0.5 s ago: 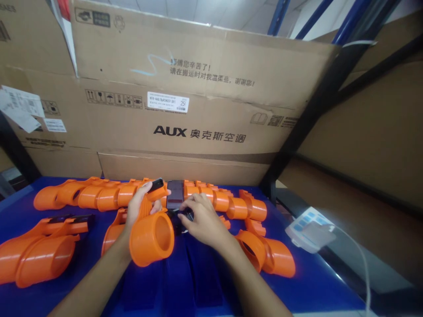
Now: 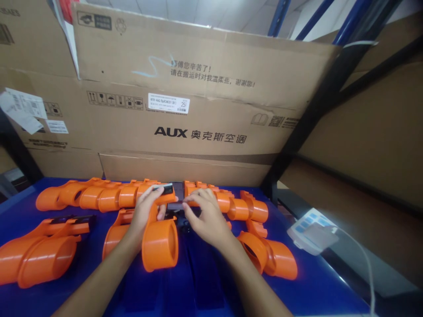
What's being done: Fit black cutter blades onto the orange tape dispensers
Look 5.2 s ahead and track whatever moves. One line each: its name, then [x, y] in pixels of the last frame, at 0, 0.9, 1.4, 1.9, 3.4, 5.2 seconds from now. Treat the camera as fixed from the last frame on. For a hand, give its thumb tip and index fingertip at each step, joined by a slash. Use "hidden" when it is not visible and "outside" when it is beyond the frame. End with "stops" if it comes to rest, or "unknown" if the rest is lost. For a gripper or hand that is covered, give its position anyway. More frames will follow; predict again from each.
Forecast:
orange tape dispenser: [159, 238] [148, 226] [152, 230] hidden [163, 247] [162, 234]
black roller: [167, 189] [183, 203] [183, 221] hidden hidden hidden
metal cutter blade: hidden [151, 181] [152, 180] hidden [184, 193] hidden
left hand: [166, 186]/[167, 197] [146, 177]/[154, 185] [147, 176]/[157, 189] unknown
right hand: [185, 204]/[184, 203] [190, 206]/[188, 202] [180, 225]/[181, 219] [181, 210]/[183, 211] [195, 193]/[194, 196] [170, 264]/[165, 208]

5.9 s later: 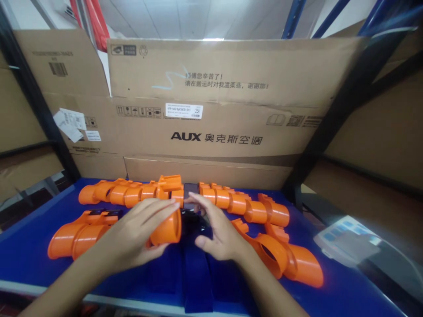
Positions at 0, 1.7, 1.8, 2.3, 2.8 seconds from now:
orange tape dispenser: [168, 223] [117, 242] stops
orange tape dispenser: [88, 240] [91, 220] [108, 218] [197, 228] [199, 223]
black roller: hidden [116, 186] [130, 178] [206, 185] [206, 183]
left hand: [160, 238]/[176, 205] [87, 225]/[107, 202] [101, 226]/[123, 206] [187, 240]/[212, 226] [199, 191]/[195, 176]
right hand: [196, 240]/[191, 195] [228, 202]/[215, 195] [219, 200]/[210, 193] [210, 193]/[210, 178] [208, 190]/[210, 177]

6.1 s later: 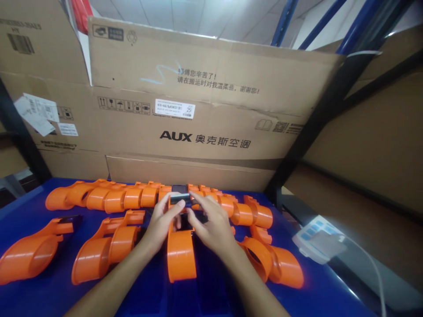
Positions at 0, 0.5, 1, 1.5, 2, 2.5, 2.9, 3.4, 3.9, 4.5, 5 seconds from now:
orange tape dispenser: [180, 249] [182, 255] [180, 246] [177, 254] [178, 257] [177, 251] [178, 251] [180, 261] [160, 245] [163, 248] [165, 249]
black roller: [180, 199] [179, 202] [175, 197] [177, 203] [177, 202] [171, 198] [172, 199] [183, 205] [198, 202] [198, 221] hidden
small blue plastic flap: [192, 201] [192, 205] [188, 202] [194, 205] [197, 198] [208, 208] [206, 215] hidden hidden hidden hidden
left hand: [184, 202]/[182, 198] [186, 204]/[184, 204] [181, 196]/[181, 198] [188, 205]/[186, 203] [186, 204]/[184, 202] [179, 199]/[179, 201] [180, 200]/[179, 200] [183, 201]/[186, 204] [158, 186]/[170, 202] [161, 187]/[171, 208] [162, 188]/[176, 204]
right hand: [191, 208]/[189, 191] [191, 210]/[187, 197] [192, 210]/[184, 191] [198, 210]/[188, 198] [201, 202]/[193, 199] [211, 208]/[213, 215] [208, 211]/[211, 216] [194, 209]/[188, 199] [203, 203]/[201, 201] [202, 225]/[203, 220] [204, 214]/[203, 216]

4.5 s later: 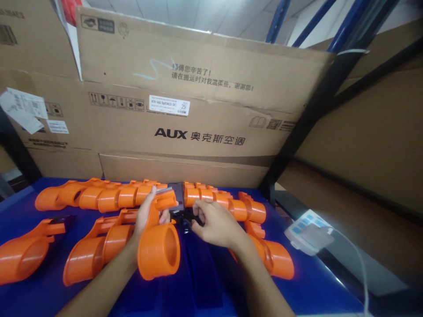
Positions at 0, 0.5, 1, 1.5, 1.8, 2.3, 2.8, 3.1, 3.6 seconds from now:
orange tape dispenser: [159, 246] [160, 246] [162, 249] [170, 262] [170, 257] [162, 247] [164, 247] [165, 247] [168, 233]
metal cutter blade: [163, 190] [165, 190] [170, 192] [179, 202] [179, 199] [204, 188] [204, 198] hidden hidden
left hand: [156, 185]/[166, 205] [157, 186]/[171, 202] [163, 188]/[173, 204] [181, 201]/[180, 205] [178, 200]/[178, 202] [163, 191]/[166, 192] [164, 192]/[167, 192] [165, 192]/[170, 195] [153, 184]/[159, 187]
right hand: [197, 221]/[198, 217] [199, 210]/[198, 213] [187, 209]/[180, 206] [187, 202]/[188, 204] [190, 199]/[189, 201] [211, 187]/[210, 191] [202, 199]/[201, 202] [203, 194]/[202, 200] [175, 252]/[171, 202]

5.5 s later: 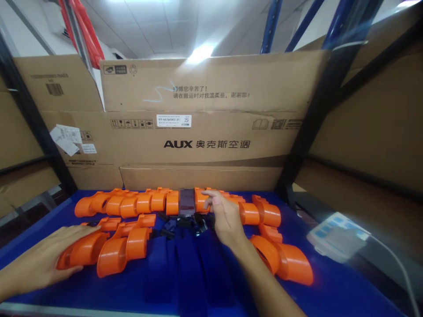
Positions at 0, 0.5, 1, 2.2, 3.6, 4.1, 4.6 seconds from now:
orange tape dispenser: [65, 259] [73, 241] [81, 224] [184, 238] [193, 239] [182, 236] [171, 234]
black roller: hidden hidden [107, 185] [191, 193] [188, 194] [183, 192] [177, 191]
blue plastic strip: hidden hidden hidden hidden [197, 202] [202, 219] [205, 234]
right hand: [215, 197]/[202, 191] [214, 197]/[201, 196] [200, 204]/[193, 196] [193, 205]/[195, 190] [199, 208]/[198, 213] [208, 214]/[206, 208] [207, 229]/[205, 228]

